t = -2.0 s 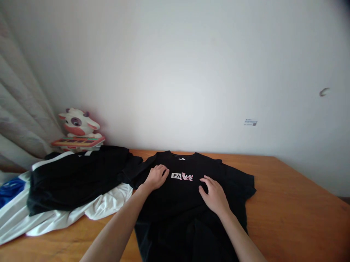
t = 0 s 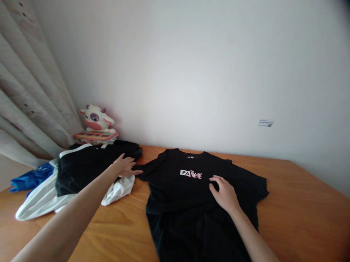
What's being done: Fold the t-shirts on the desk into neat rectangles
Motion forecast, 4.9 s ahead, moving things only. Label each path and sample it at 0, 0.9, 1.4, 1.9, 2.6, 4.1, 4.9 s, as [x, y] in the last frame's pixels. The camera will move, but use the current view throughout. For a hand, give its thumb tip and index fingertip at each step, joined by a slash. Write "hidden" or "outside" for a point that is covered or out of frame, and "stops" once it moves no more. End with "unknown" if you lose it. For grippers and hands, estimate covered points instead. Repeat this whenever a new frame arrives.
white garment: [68, 199] [75, 203] stops
left hand: [140, 172]/[137, 168] [151, 176]/[151, 165] [137, 153]/[136, 152] [162, 174]/[161, 165] [192, 205]/[191, 191] [194, 213]/[192, 191] [188, 203]/[188, 204]
right hand: [212, 183]/[210, 180] [212, 183]/[210, 180] [212, 183]/[210, 180] [212, 183]/[210, 180] [211, 183]/[209, 180] [224, 168]/[233, 167] [223, 202]/[222, 200]

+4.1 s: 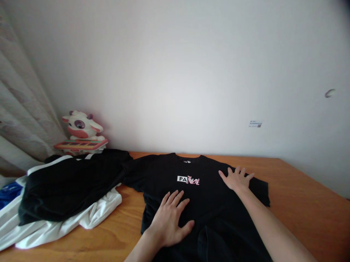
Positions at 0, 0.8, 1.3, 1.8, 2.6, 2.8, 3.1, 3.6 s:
black t-shirt with pink print: [196, 204] [196, 213] [196, 218] [197, 214] [197, 210] [198, 213] stops
left hand: [194, 225]/[191, 200] [188, 215]/[187, 216] outside/[186, 261] outside [170, 216]/[169, 231] outside/[178, 251] [154, 238]/[161, 237] [155, 231]/[152, 242]
right hand: [220, 171]/[229, 169] [223, 209]/[222, 206] [216, 216]/[227, 226] [216, 217]/[225, 227] [226, 228]/[226, 232] [235, 219]/[236, 229] [238, 218]/[243, 231] [240, 227]/[242, 228]

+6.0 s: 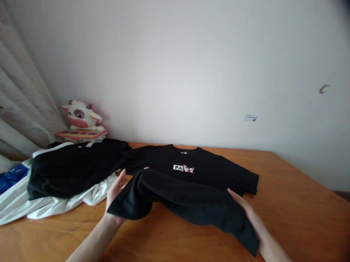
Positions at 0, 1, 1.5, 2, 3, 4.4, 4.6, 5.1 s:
black t-shirt with pink print: [186, 188] [186, 182] [187, 192] [189, 202] [188, 204] [193, 196] stops
right hand: [230, 192]/[222, 192] [229, 193]/[232, 178] [243, 199]/[235, 190] [226, 193]/[223, 200] [238, 194]/[239, 197] [163, 180]/[161, 175] stops

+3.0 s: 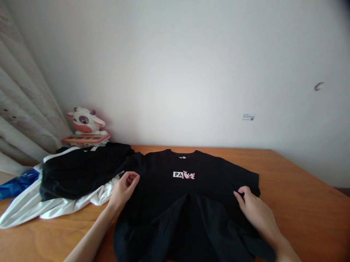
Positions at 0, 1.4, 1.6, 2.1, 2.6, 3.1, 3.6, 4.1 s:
black t-shirt with pink print: [189, 202] [194, 195] [194, 196] [191, 194] [193, 196] [195, 196] [195, 196] [193, 194]
left hand: [141, 177]/[139, 178] [137, 171]/[132, 172] [134, 169]/[131, 169] [143, 163]/[141, 162] [161, 188]/[163, 176] [145, 189]/[151, 172] [142, 188]/[147, 186] [145, 190]/[151, 186]
right hand: [237, 192]/[239, 195] [164, 180]/[163, 175] [164, 180]/[163, 176] [165, 179]/[163, 173] [168, 171]/[169, 163] [174, 169]/[177, 162] [175, 170]/[177, 162] [168, 162]/[167, 160]

